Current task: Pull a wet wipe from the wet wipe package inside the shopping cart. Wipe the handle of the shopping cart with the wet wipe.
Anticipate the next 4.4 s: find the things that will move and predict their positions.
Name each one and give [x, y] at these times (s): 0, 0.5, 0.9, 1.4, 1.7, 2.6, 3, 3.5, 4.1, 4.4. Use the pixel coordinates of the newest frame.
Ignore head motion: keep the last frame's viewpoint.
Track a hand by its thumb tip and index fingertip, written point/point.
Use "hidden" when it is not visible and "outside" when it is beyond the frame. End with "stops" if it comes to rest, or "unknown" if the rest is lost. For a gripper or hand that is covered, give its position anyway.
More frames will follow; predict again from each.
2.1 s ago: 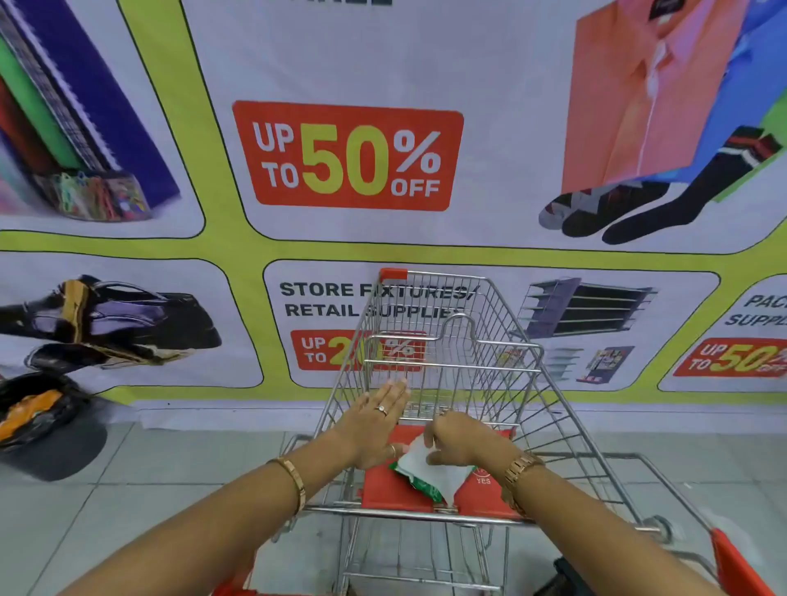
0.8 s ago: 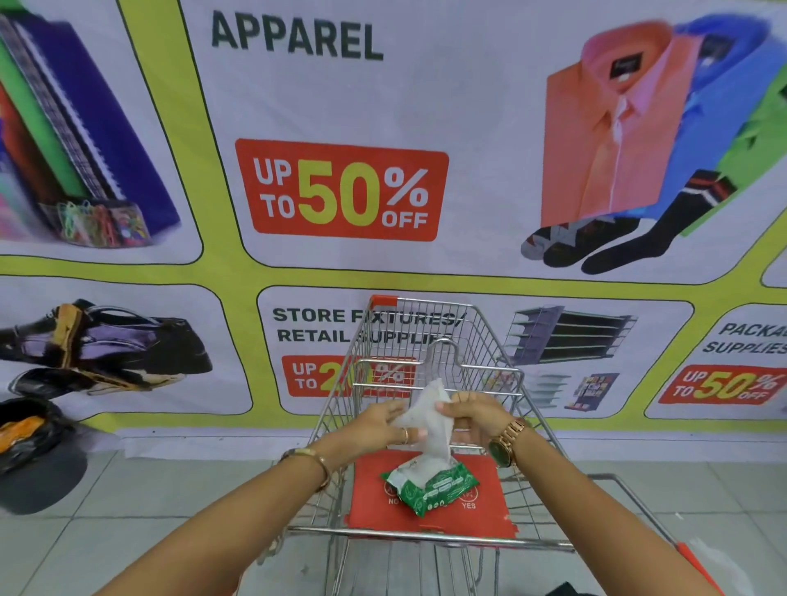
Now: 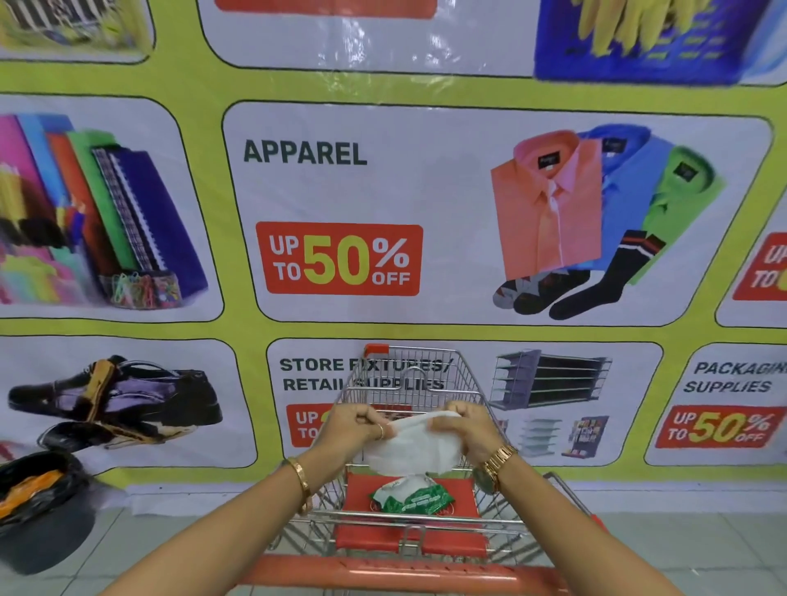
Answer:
white wet wipe: [412, 446] [423, 486] [406, 560] [378, 588] [415, 585] [463, 584] [460, 583] [464, 582] [505, 595] [442, 592]
left hand: [387, 435]/[386, 432] [375, 490]/[374, 490] [350, 550]/[366, 529] [340, 592]/[329, 581] [299, 503]/[292, 485] [298, 509]/[279, 470] [298, 510]/[275, 472] [298, 512]/[273, 473] [295, 517]/[270, 475] [300, 519]/[276, 479]
right hand: [425, 433]/[448, 432] [440, 464]/[442, 466] [459, 549]/[442, 544] [401, 578]/[410, 570] [329, 564]/[354, 561] [390, 564]/[398, 592] [390, 560]/[399, 591] [398, 568]/outside [440, 573]/outside [380, 567]/outside

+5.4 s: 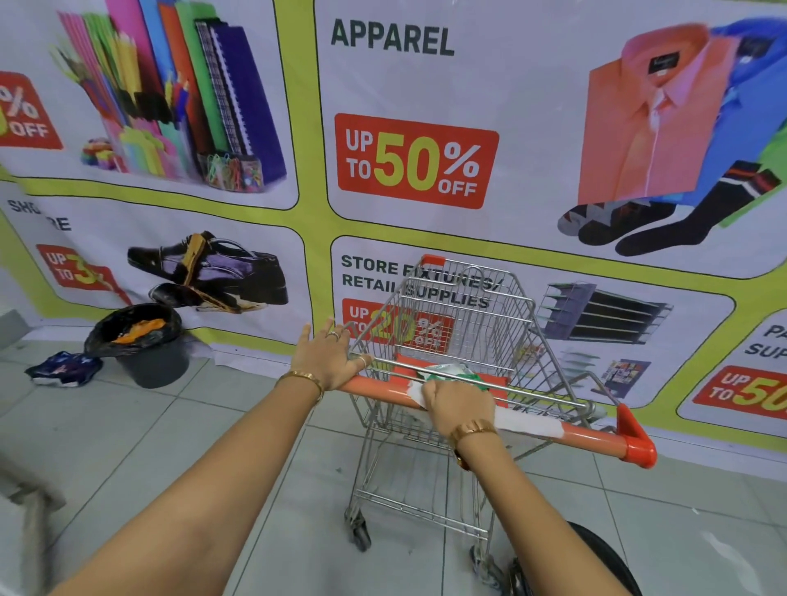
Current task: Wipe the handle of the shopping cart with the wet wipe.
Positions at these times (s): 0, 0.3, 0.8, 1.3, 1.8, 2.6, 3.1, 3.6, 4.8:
white wet wipe: [489, 413] [499, 415] [456, 403] [507, 411] [559, 427] [517, 418] [591, 435] [591, 437] [521, 426]
left hand: [369, 353]/[348, 327] [363, 351]/[343, 324] [363, 349]/[341, 321] [416, 358]/[390, 327] [417, 358]/[392, 331] [418, 364]/[394, 335] [421, 368]/[399, 339] [416, 367]/[393, 339] [421, 369]/[395, 346]
right hand: [430, 386]/[427, 383] [445, 386]/[451, 393] [410, 372]/[415, 384] [451, 379]/[455, 395] [492, 385]/[493, 410] [464, 388]/[461, 418] [535, 398]/[531, 430] [533, 410]/[539, 425] [471, 395]/[470, 403]

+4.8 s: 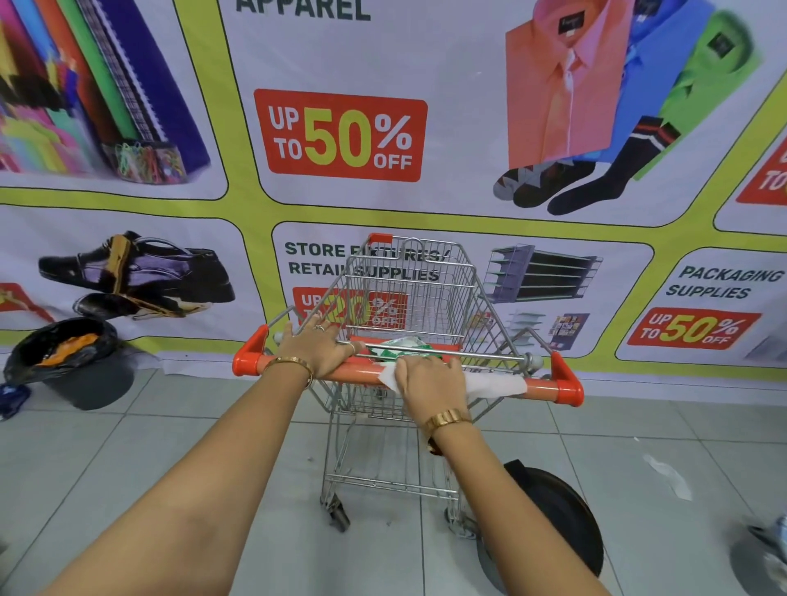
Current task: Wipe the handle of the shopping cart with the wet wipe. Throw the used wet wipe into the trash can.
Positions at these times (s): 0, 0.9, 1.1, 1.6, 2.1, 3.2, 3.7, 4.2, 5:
white wet wipe: [461, 382] [529, 380] [505, 381] [466, 382] [409, 374] [479, 378] [387, 323] [515, 278] [756, 389]
left hand: [363, 343]/[337, 324] [348, 326]/[332, 299] [349, 322]/[338, 299] [312, 326]/[294, 299] [306, 327]/[292, 298] [308, 329]/[294, 299] [332, 324]/[316, 295] [470, 284]/[471, 285] [690, 333]/[665, 343]
right hand: [411, 360]/[413, 369] [479, 369]/[484, 400] [453, 351]/[454, 384] [404, 354]/[408, 372] [357, 373]/[368, 398] [422, 362]/[424, 383] [407, 302]/[395, 313] [578, 236]/[551, 232] outside

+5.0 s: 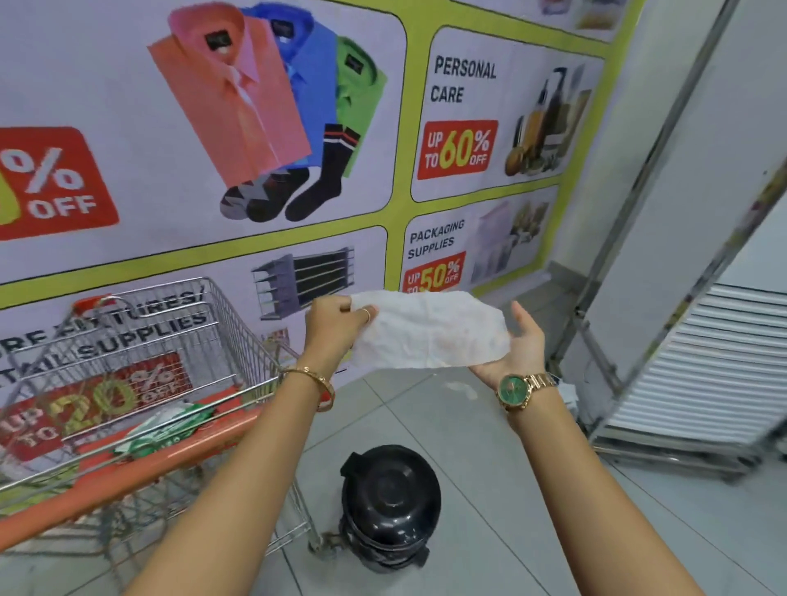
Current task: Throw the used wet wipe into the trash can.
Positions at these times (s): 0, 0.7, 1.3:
white wet wipe: [427, 329] [443, 346] [416, 412]
left hand: [377, 305]/[366, 319] [408, 334]/[391, 335] [392, 407]/[386, 418]
right hand: [508, 302]/[461, 302] [489, 327]/[466, 324] [437, 395]/[435, 396]

